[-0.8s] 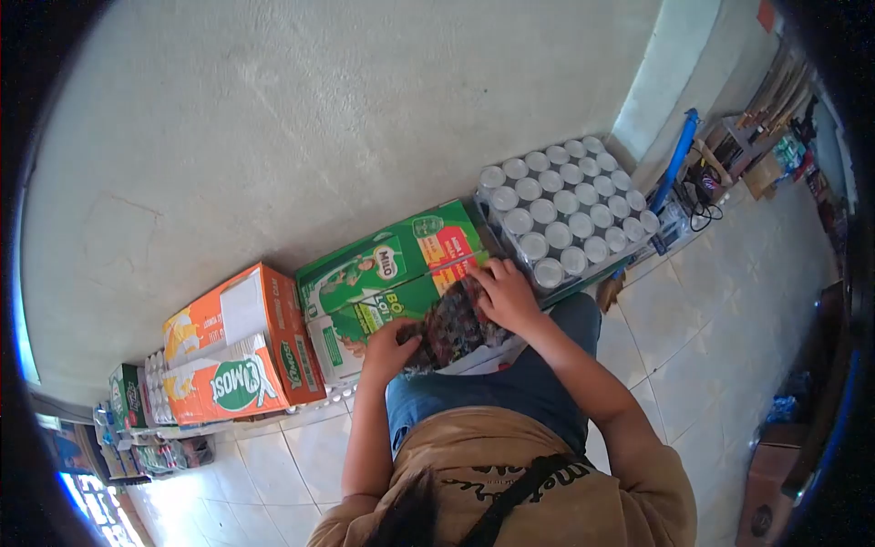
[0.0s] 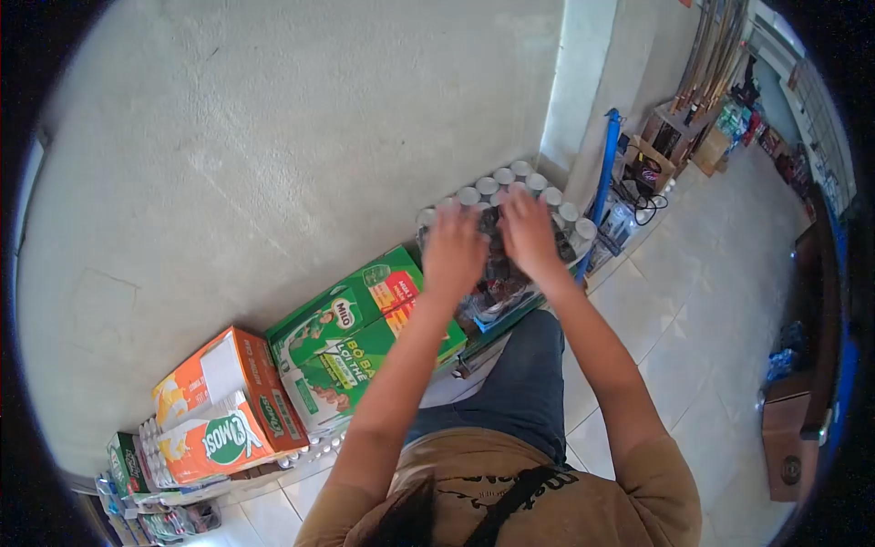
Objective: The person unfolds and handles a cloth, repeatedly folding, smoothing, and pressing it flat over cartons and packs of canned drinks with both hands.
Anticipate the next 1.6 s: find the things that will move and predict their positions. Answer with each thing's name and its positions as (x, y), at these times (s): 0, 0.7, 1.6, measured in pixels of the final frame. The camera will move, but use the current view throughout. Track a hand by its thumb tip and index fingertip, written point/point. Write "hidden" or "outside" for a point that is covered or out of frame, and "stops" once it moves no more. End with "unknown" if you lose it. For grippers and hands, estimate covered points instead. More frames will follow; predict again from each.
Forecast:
dark checkered cloth: (492, 257) (509, 221) (495, 211)
left hand: (483, 237)/(473, 207) (513, 221)/(505, 202) (496, 216)/(490, 196)

